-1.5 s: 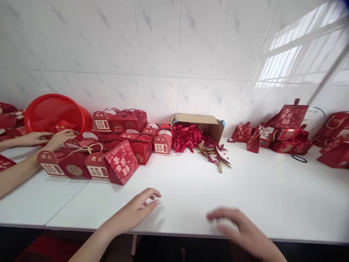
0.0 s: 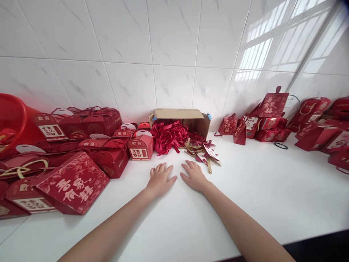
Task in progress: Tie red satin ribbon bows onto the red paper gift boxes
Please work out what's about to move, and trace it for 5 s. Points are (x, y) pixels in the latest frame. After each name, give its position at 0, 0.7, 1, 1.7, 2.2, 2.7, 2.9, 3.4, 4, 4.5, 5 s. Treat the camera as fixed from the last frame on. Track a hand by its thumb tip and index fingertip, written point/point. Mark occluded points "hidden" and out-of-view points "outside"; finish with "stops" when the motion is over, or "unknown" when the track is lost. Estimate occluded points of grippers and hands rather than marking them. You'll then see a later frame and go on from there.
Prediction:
red floral triangular gift box: (74, 183) (74, 183) (74, 183) (74, 183) (74, 183) (79, 184) (114, 187) (168, 177) (156, 179) stops
left hand: (175, 176)/(173, 167) (175, 177)/(173, 167) (175, 177)/(173, 167) (175, 177)/(172, 168) (169, 174)/(169, 165) (73, 183)/(34, 178) (111, 180)/(82, 165) (161, 165)/(160, 166) (152, 168)/(151, 163) stops
right hand: (181, 173)/(182, 165) (182, 174)/(182, 165) (182, 174)/(182, 165) (181, 174)/(182, 166) (183, 176)/(183, 167) (183, 176)/(182, 166) (182, 174)/(183, 163) (187, 163)/(183, 154) (209, 133)/(205, 131) (203, 141)/(205, 143) (183, 144)/(179, 141)

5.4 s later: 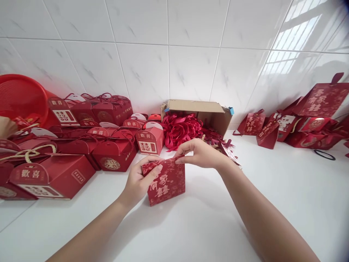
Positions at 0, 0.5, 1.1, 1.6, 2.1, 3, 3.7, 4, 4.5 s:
red floral triangular gift box: (166, 180) (167, 180) (167, 179) (172, 167) (158, 178) stops
tan leather handle strap: hidden hidden (201, 148) (204, 131) (195, 178) (178, 185) (171, 185) (174, 180) (182, 141)
left hand: (162, 166)/(161, 164) (163, 166)/(162, 164) (162, 165)/(161, 163) (172, 151)/(168, 138) (176, 145)/(179, 145) (174, 143)/(169, 149) (178, 144)/(179, 150) (183, 139)/(180, 152) (172, 125)/(167, 112)
right hand: (176, 164)/(173, 163) (209, 137)/(207, 135) (197, 141)/(198, 140) (208, 114)/(211, 104) (194, 143)/(186, 115) (190, 148)/(178, 135) (186, 153)/(186, 144) (188, 147)/(194, 143) (207, 124)/(210, 122)

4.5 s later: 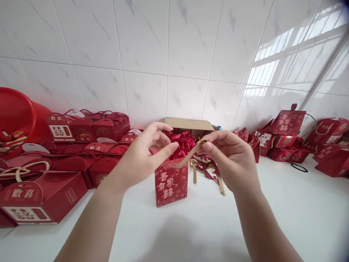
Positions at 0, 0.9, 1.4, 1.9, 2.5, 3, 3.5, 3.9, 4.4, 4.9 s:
red floral triangular gift box: (171, 183) (178, 153) (188, 163) (183, 162) (195, 159) (207, 155) (200, 176) (216, 173) (214, 172) (199, 176)
tan leather handle strap: (187, 157) (200, 156) (198, 166) (195, 165) (206, 159) (189, 142) (168, 169) (189, 198) (182, 199) (177, 192)
left hand: (178, 144)/(173, 134) (172, 139)/(173, 129) (180, 144)/(184, 138) (180, 149)/(188, 143) (211, 173)/(192, 142) (185, 147)/(177, 141) unknown
right hand: (205, 145)/(207, 144) (205, 149)/(204, 146) (205, 147)/(204, 145) (200, 150)/(197, 148) (207, 146)/(222, 144) (213, 139)/(227, 139) (207, 179)/(218, 170) (202, 182)/(214, 176) (200, 178)/(211, 174) (198, 179)/(212, 173)

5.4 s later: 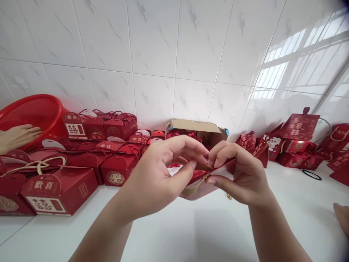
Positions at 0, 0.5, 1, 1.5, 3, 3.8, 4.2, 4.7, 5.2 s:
red floral triangular gift box: (207, 177) (207, 178) (207, 178) (209, 178) (207, 155) (202, 156) (189, 168) (185, 174) (180, 185)
tan leather handle strap: (188, 190) (191, 188) (192, 187) (185, 175) (186, 170) (183, 163) (176, 148) (175, 141) (184, 150)
left hand: (192, 164)/(211, 161) (193, 164)/(210, 159) (192, 166)/(211, 161) (195, 171)/(209, 164) (195, 176)/(205, 169) (196, 165)/(200, 149) (186, 155)/(180, 135) (187, 143)/(182, 133) (196, 147)/(194, 129)
right hand: (206, 179)/(219, 173) (208, 179)/(220, 171) (209, 179)/(221, 171) (209, 181)/(222, 174) (214, 174)/(237, 185) (206, 167)/(224, 170) (196, 153)/(208, 151) (194, 151)/(203, 143) (188, 162)/(187, 160)

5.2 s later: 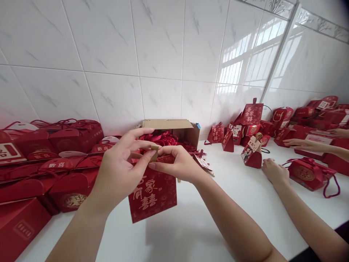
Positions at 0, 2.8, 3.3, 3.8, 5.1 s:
red floral triangular gift box: (153, 191) (221, 170) stops
tan leather handle strap: (153, 154) hidden (244, 182) stops
small red gift box with cord handle: (74, 191) (95, 195) (145, 200) (149, 197) (149, 198)
red satin ribbon: hidden hidden hidden (165, 159) (158, 204)
left hand: (156, 150)/(153, 132) (93, 176)/(99, 173) (148, 179)/(154, 181) unknown
right hand: (148, 168)/(149, 165) (245, 128)/(245, 116) (191, 142)/(187, 141) (165, 157)/(164, 156) (178, 153)/(182, 159)

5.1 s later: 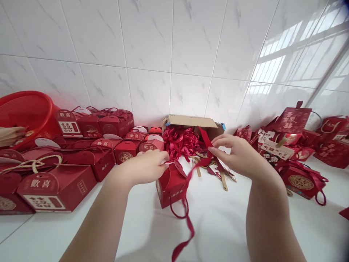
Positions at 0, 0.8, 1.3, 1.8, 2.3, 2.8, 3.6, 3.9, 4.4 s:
small red gift box with cord handle: (171, 185) (167, 191) (166, 190) (165, 188) (163, 186) (166, 189) (177, 187) (177, 187) (179, 190)
red satin ribbon: (187, 191) (207, 192) (207, 192) (206, 193) (196, 202) (186, 184) (191, 193) (192, 193) (195, 191)
left hand: (168, 165)/(164, 169) (175, 181)/(178, 157) (174, 178)/(176, 164) unknown
right hand: (209, 147)/(212, 154) (197, 171)/(206, 175) (195, 174)/(205, 177) (190, 177)/(200, 174) (183, 163)/(179, 160) (200, 139)/(199, 139) (182, 165)/(186, 170) (183, 168)/(187, 171) (180, 169)/(185, 172)

